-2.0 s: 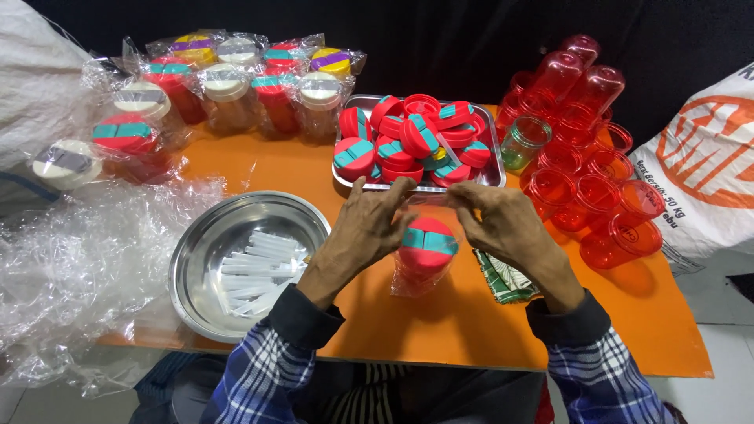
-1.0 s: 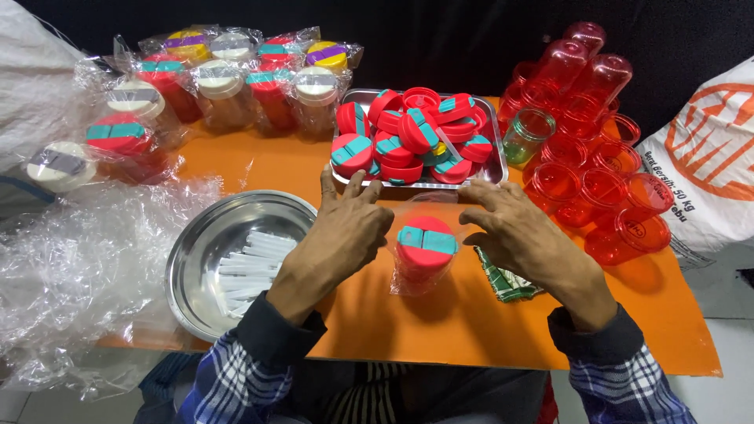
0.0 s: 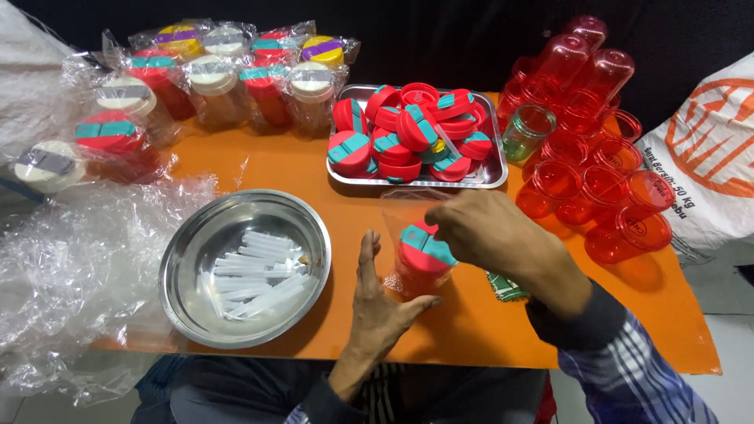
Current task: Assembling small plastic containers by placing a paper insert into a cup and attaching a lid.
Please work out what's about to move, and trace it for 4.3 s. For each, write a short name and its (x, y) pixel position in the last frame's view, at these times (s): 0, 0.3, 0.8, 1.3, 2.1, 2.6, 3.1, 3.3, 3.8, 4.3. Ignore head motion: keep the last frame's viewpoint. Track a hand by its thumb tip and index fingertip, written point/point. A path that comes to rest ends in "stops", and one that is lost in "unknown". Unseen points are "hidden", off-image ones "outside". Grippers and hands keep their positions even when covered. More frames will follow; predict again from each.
left hand: (440, 301)/(367, 233) (446, 293)/(390, 224) (446, 282)/(396, 223) (448, 283)/(398, 223) (406, 243)/(399, 240) (397, 237)/(389, 234) (396, 237)/(390, 230) (393, 237)/(392, 229) (395, 233)/(387, 181) (438, 275)/(400, 181)
right hand: (454, 226)/(464, 234) (424, 275)/(432, 237) (438, 266)/(437, 243) (437, 239)/(424, 221) (472, 235)/(469, 240) (476, 235)/(461, 227) (480, 240)/(464, 234) (481, 241)/(464, 232) (516, 234)/(507, 191) (448, 294)/(473, 174)

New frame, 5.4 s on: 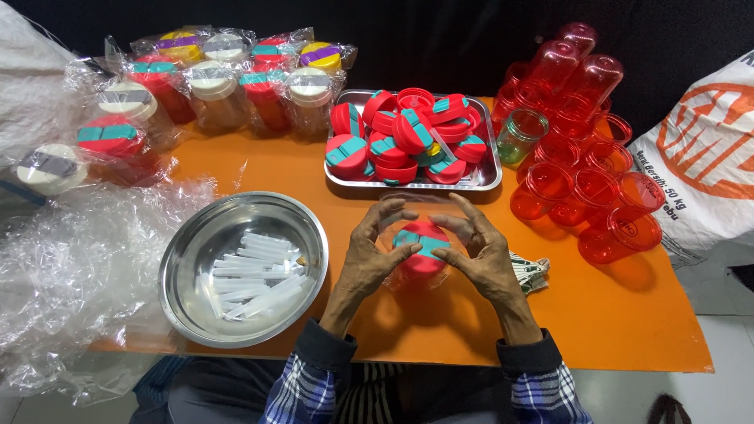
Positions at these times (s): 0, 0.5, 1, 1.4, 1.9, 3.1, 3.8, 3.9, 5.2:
left hand: (425, 248)/(406, 199) (422, 240)/(414, 222) (394, 230)/(409, 238) (417, 233)/(409, 243) (416, 258)/(407, 250) (426, 283)/(422, 223) (418, 275)/(401, 206) (408, 259)/(381, 220) (403, 263)/(385, 247)
right hand: (432, 254)/(452, 192) (443, 244)/(440, 227) (446, 249)/(441, 249) (442, 259)/(440, 251) (454, 260)/(451, 253) (478, 252)/(454, 211) (415, 278)/(429, 220) (416, 280)/(428, 222) (411, 279)/(442, 206)

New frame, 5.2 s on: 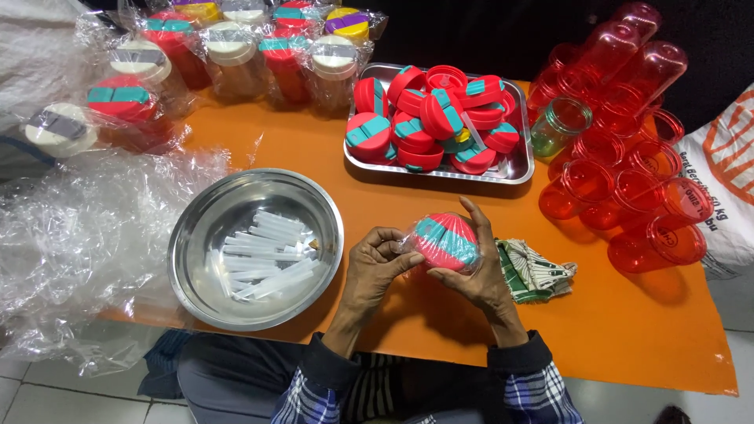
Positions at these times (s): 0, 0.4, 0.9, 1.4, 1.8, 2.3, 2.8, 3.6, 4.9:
red cup with red-and-teal lid in a clear plastic bag: (444, 247) (444, 247) (446, 245) (433, 255) (431, 262) (437, 266) (439, 269) (441, 270) (220, 86)
left hand: (421, 256)/(403, 236) (423, 255)/(403, 236) (475, 291)/(430, 248) (468, 281)/(417, 234) (452, 289)/(421, 234) (453, 298)/(427, 233) (448, 297)/(431, 236) (454, 312)/(427, 237) (216, 120)/(197, 66)
right hand: (429, 274)/(469, 198) (426, 275)/(460, 206) (422, 253)/(474, 228) (427, 283)/(466, 256) (437, 286)/(424, 252) (449, 269)/(438, 229) (429, 303)/(447, 235) (423, 305)/(457, 239) (192, 105)/(220, 54)

